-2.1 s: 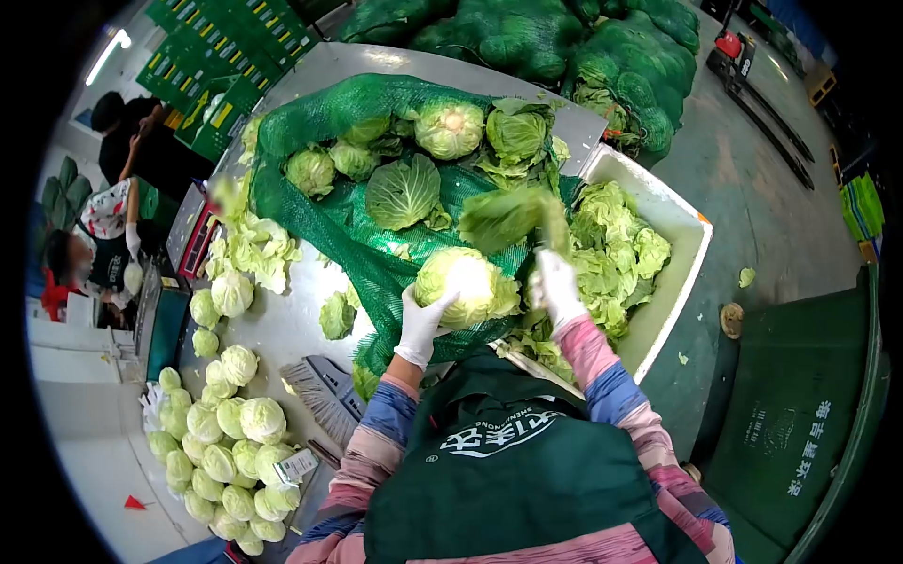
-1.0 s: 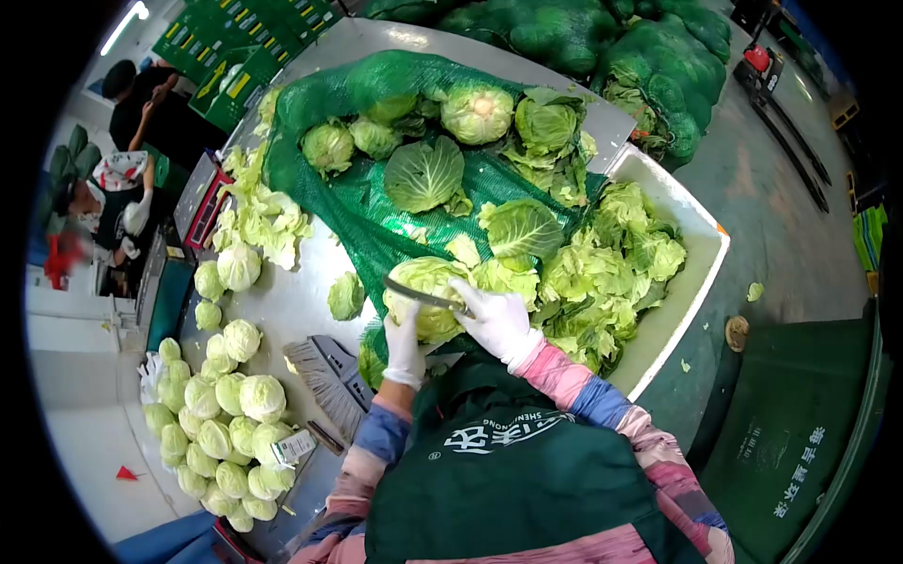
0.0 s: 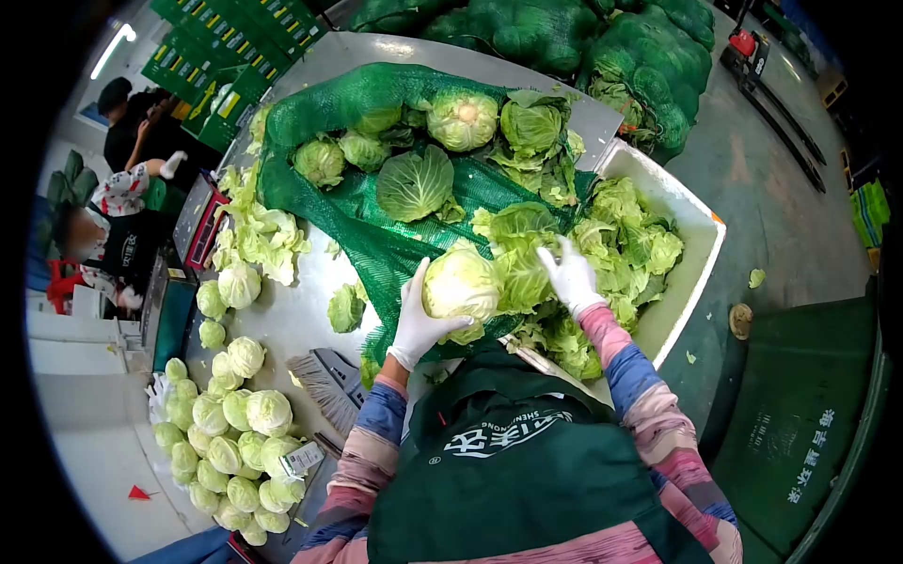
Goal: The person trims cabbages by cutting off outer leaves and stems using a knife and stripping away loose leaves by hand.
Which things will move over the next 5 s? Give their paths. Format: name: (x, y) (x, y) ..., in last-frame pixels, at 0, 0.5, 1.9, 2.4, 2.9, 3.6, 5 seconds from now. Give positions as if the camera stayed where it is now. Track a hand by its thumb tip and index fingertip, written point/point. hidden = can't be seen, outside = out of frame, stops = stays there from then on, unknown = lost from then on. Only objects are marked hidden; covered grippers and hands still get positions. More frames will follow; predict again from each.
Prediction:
pale green cabbage: (461, 286) (472, 287) (477, 271) (470, 263) (471, 282) (479, 269) (495, 272)
trimming knife: (468, 248) (480, 243) hidden (490, 259) (481, 258) (468, 257) (499, 255)
left hand: (466, 321)/(418, 264) (482, 320)/(434, 261) (489, 304)/(444, 252) (499, 288)/(439, 247) (483, 314)/(432, 266) (503, 291)/(465, 251) (509, 300)/(482, 238)
right hand: (527, 255)/(545, 237) (483, 247)/(502, 251) (498, 236)/(519, 242) (479, 254)/(501, 235) (539, 247)/(548, 244) (486, 268)/(485, 225) (508, 283)/(528, 249)

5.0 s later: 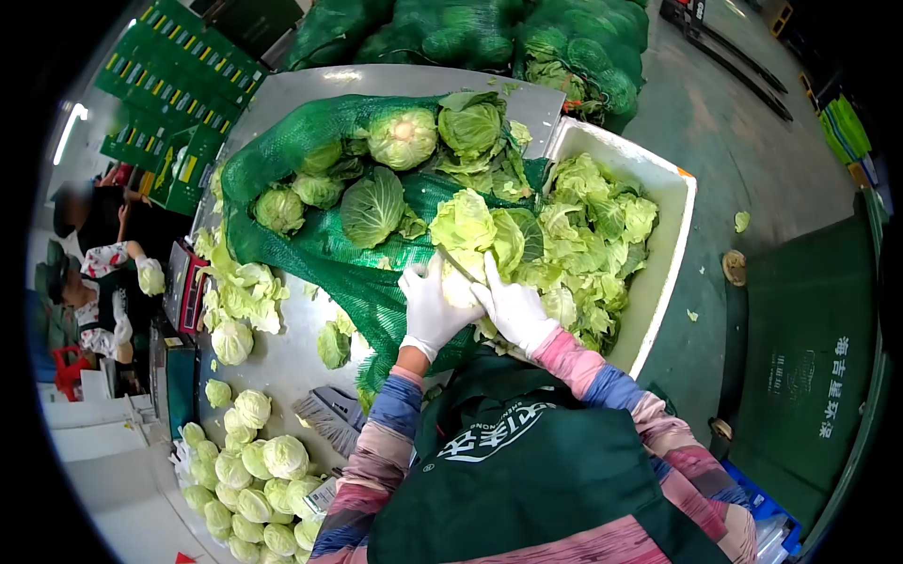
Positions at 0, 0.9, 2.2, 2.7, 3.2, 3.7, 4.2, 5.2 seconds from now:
pale green cabbage: (460, 282) (441, 288) (426, 278) (424, 282) (437, 291) (436, 280) (457, 261) (455, 258)
trimming knife: (460, 265) (460, 245) (484, 263) (443, 268) (458, 269) (460, 247) (456, 255) (477, 229)
left hand: (480, 307)/(439, 252) (449, 303)/(403, 264) (364, 284)/(410, 259) (371, 287)/(416, 261) (387, 290)/(432, 268) (433, 276)/(408, 268) (484, 292)/(436, 228) (466, 281)/(414, 245)
right hand: (475, 291)/(489, 252) (469, 266)/(492, 221) (457, 290)/(459, 265) (459, 301)/(467, 255) (466, 305)/(473, 242) (475, 271)/(478, 245) (475, 275)/(481, 231) (487, 248)/(489, 232)

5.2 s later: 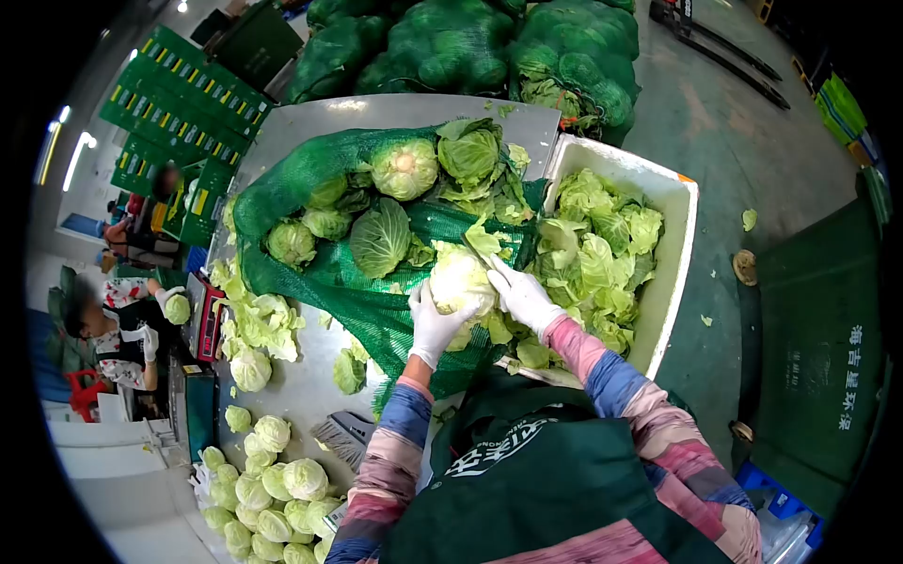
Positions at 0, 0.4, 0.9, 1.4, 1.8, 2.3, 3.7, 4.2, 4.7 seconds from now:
pale green cabbage: (461, 285) (470, 276) (464, 290) (456, 287) (448, 291) (417, 312) (288, 366) (232, 414) (215, 375)
trimming knife: (480, 255) (467, 263) (539, 222) (496, 236) (504, 226) (491, 249) (510, 305) (491, 295) (536, 303)
left hand: (473, 307)/(421, 274) (498, 299)/(442, 258) (477, 316)/(432, 280) (488, 303)/(417, 276) (458, 309)/(418, 278) (368, 331)/(411, 292) (277, 390)/(283, 363) (214, 394)/(224, 381) (383, 157)/(377, 173)
right hand: (490, 274)/(492, 258) (485, 280)/(491, 241) (528, 240)/(551, 216) (482, 269)/(508, 248) (503, 256)/(517, 246) (490, 285)/(491, 266) (510, 306)/(513, 308) (489, 327)/(496, 332) (529, 328)/(534, 329)

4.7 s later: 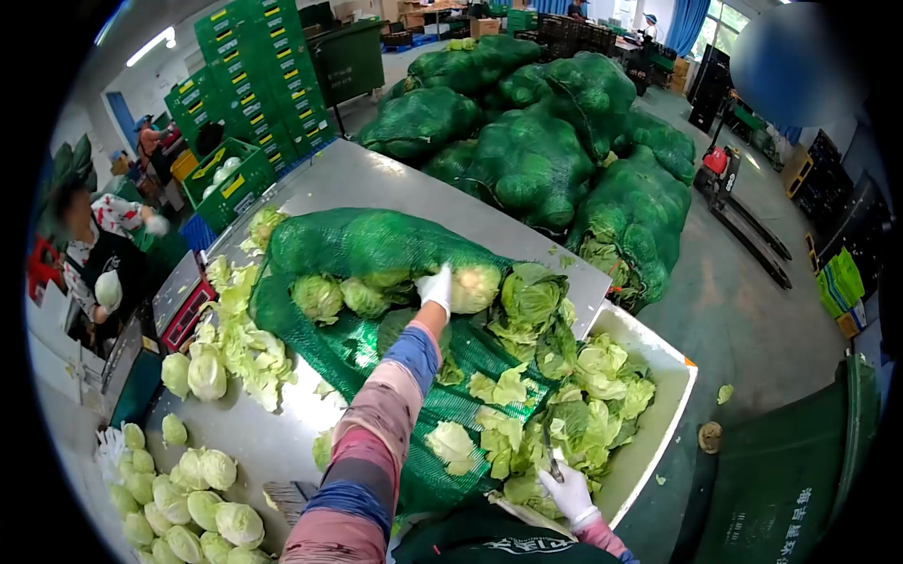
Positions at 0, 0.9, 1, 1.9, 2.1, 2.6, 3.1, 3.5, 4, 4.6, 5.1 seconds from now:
trimming knife: (550, 454) (541, 347) (549, 375) (534, 412) (518, 446) (504, 427) (500, 422) (516, 425) (514, 423) (515, 406) (512, 416)
green cabbage with pale stem: (473, 286) (493, 374) (492, 389) (491, 435) (479, 446) (482, 441) (481, 439) (487, 448) (485, 450) (489, 452) (461, 453)
cut cabbage stem end: hidden hidden hidden hidden hidden hidden (503, 418) (498, 393) (493, 362) stops
left hand: (450, 264)/(433, 273) (487, 368)/(466, 343) (494, 405)/(471, 358) (475, 434)/(457, 397) (480, 457)/(450, 412) (489, 442)/(455, 402) (489, 438)/(454, 399) (495, 462)/(461, 413) (490, 446)/(464, 414) (486, 451)/(463, 416) (440, 462)/(430, 447)
right hand: (539, 474)/(540, 475) (531, 363)/(533, 361) (536, 387)/(543, 375) (527, 441)/(525, 439) (516, 457)/(519, 445) (524, 457)/(534, 452) (517, 454)/(527, 447) (520, 429)/(524, 429) (521, 447)/(521, 440) (525, 431)/(527, 409) (518, 443)/(537, 416)

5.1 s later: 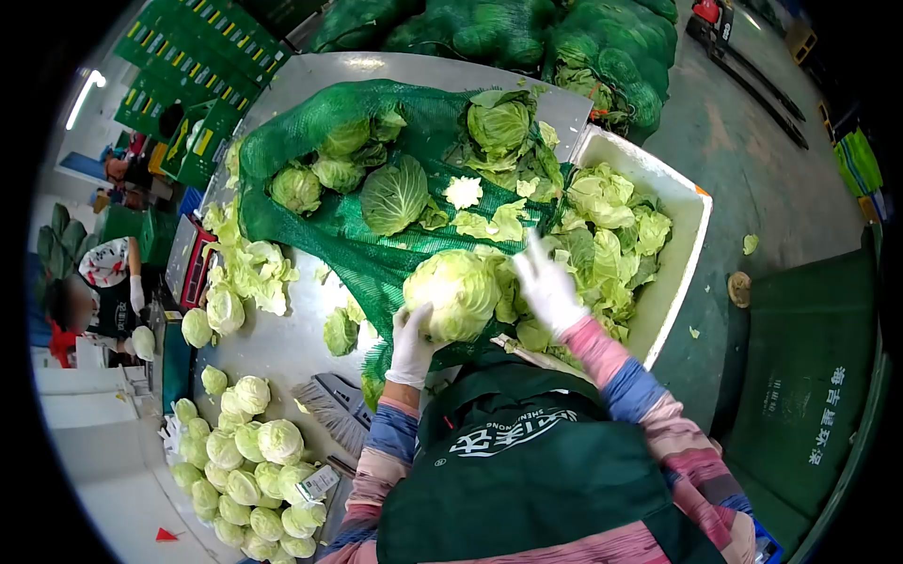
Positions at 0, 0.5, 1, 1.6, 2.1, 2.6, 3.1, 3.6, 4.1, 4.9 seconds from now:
trimming knife: (495, 242) (493, 253) hidden hidden hidden (515, 275) (496, 261) (473, 245) (457, 242) (475, 231)
green cabbage with pale stem: (451, 295) (472, 273) (475, 282) (476, 277) (470, 288) (466, 289) (479, 278) (478, 260) (476, 258) (468, 275)
left hand: (429, 306)/(421, 296) (478, 274)/(457, 274) (474, 294)/(448, 285) (479, 289)/(443, 286) (456, 311)/(445, 295) (443, 309)/(445, 296) (456, 281)/(428, 261) (495, 275)/(446, 234) (493, 274)/(455, 242) (478, 301)/(437, 253)
right hand: (505, 269)/(524, 238) (506, 279)/(521, 250) (518, 271)/(529, 230) (500, 249)/(505, 232) (500, 263)/(533, 230) (504, 290)/(511, 271) (526, 251)/(536, 233) (499, 262)/(502, 221) (484, 250)/(479, 218) (480, 268)/(495, 238)

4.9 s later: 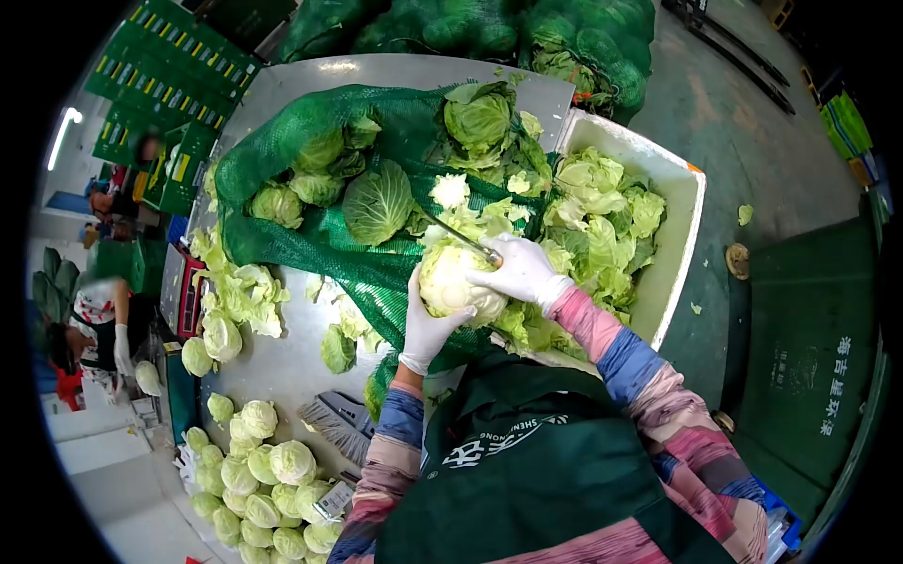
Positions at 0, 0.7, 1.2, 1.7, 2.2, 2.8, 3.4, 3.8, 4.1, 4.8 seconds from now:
trimming knife: (463, 237) (527, 251) (484, 233) (500, 226) (492, 239) (484, 251) (570, 242) (507, 279) (510, 281) (597, 278)
green cabbage with pale stem: (460, 283) (450, 282) (484, 270) (485, 270) (446, 299) (407, 281) (373, 315) (312, 338) (254, 382) (214, 402)
left hand: (473, 311)/(425, 263) (446, 275)/(419, 281) (502, 281)/(453, 242) (497, 288)/(453, 245) (434, 332)/(408, 299) (377, 290)/(387, 271) (362, 327)/(398, 300) (290, 364)/(312, 332) (246, 369)/(259, 332) (492, 107)/(442, 101)
right hand: (471, 276)/(485, 241) (515, 265)/(532, 253) (505, 257)/(505, 220) (498, 230)/(513, 216) (523, 239)/(540, 216) (490, 266)/(495, 257) (563, 256)/(565, 249) (503, 292)/(504, 283) (500, 289)/(504, 285) (579, 297)/(589, 276)

